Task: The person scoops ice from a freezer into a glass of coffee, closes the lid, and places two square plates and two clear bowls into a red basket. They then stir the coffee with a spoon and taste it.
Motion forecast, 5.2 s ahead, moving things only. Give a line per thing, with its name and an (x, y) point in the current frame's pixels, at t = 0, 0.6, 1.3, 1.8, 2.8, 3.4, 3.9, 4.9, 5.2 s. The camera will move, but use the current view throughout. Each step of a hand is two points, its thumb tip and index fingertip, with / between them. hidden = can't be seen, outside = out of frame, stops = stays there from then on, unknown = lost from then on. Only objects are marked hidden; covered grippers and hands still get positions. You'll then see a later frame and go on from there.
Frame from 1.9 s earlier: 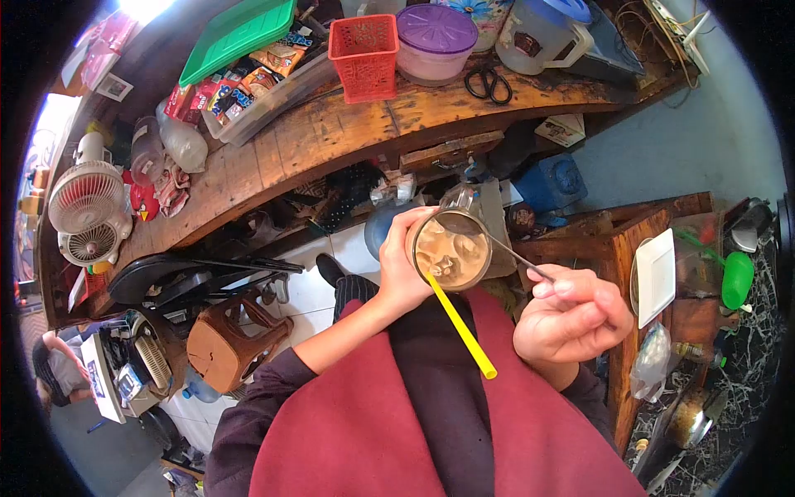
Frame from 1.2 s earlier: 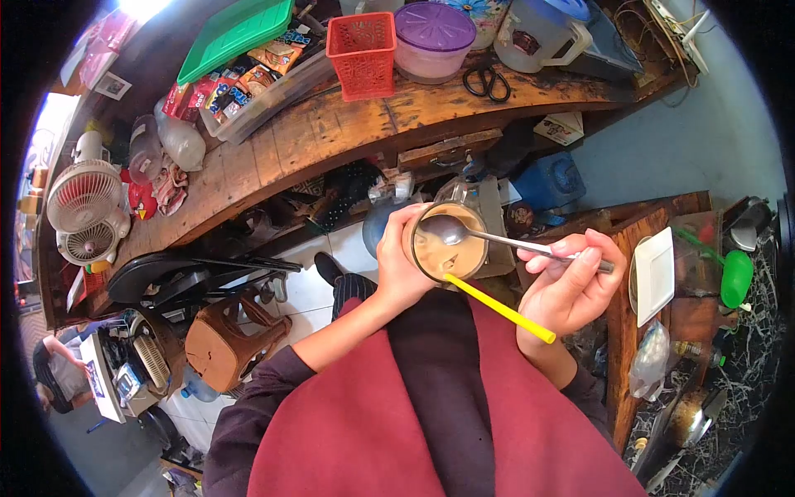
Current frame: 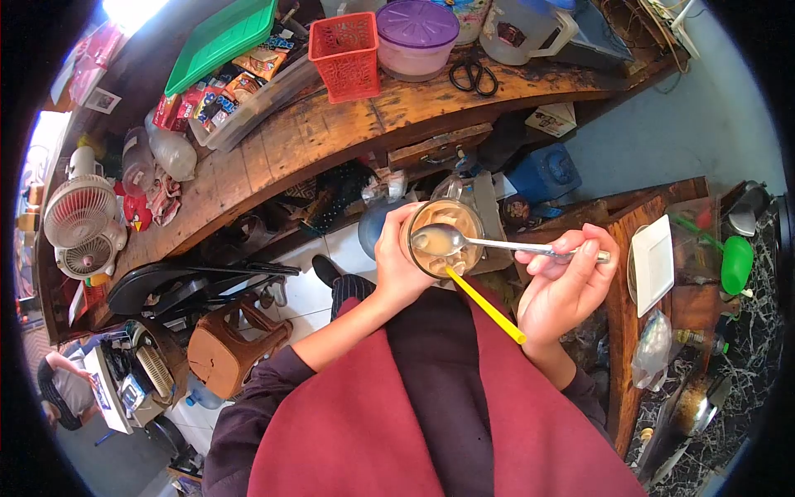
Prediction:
glass mug of iced coffee with yellow straw: (443, 239) (435, 242) (321, 291) (233, 427) outside outside outside (143, 484) (140, 483)
long metal spoon: (512, 246) (516, 244) (279, 280) (174, 449) outside outside outside (121, 468) (123, 465)
left hand: (457, 257)/(421, 211) (452, 269)/(418, 223) (347, 306)/(314, 280) (242, 431)/(230, 426) outside outside (158, 496)/outside (138, 479)/(143, 484) (135, 479)/(141, 485)
right hand: (597, 245)/(589, 225) (602, 240)/(594, 222) (319, 202)/(298, 189) (141, 431)/(140, 428) outside outside (131, 494)/(132, 495) (121, 466)/(120, 467) (122, 462)/(122, 464)

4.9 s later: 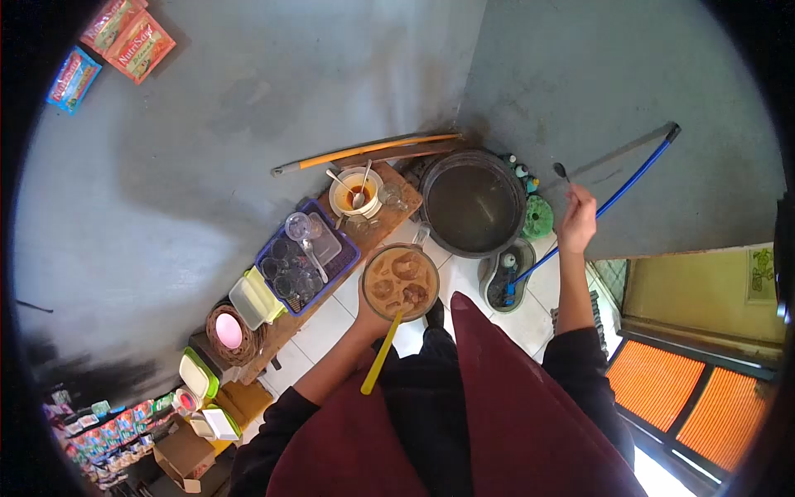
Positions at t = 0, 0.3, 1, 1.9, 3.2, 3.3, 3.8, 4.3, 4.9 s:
glass mug of iced coffee with yellow straw: (400, 282) (409, 287) (364, 326) (297, 475) outside outside outside outside outside
long metal spoon: (568, 180) (561, 177) (538, 157) outside outside outside outside outside outside
left hand: (424, 313)/(402, 264) (435, 308)/(407, 262) (386, 335)/(353, 305) (304, 472)/(278, 476) outside outside outside outside outside
right hand: (571, 195)/(572, 189) (567, 196)/(565, 189) (550, 158)/(548, 153) outside/(223, 494) outside stops

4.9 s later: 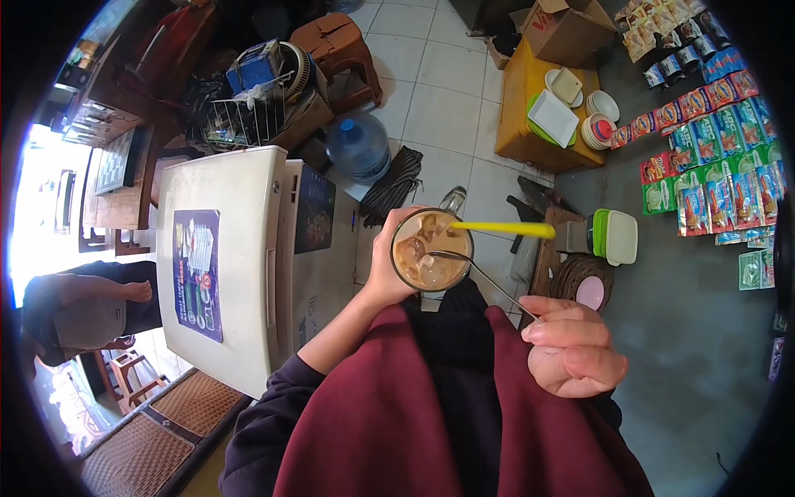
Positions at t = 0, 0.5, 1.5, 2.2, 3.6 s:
glass mug of iced coffee with yellow straw: (431, 250) (414, 237) (193, 313) (140, 343) hidden
long metal spoon: (492, 282) (493, 299) (406, 272) hidden outside
left hand: (446, 266)/(425, 214) (434, 269)/(404, 220) (216, 300)/(193, 301) (149, 323)/(141, 332) outside
right hand: (541, 339)/(565, 349) (565, 395)/(578, 383) (497, 229)/(477, 219) unknown

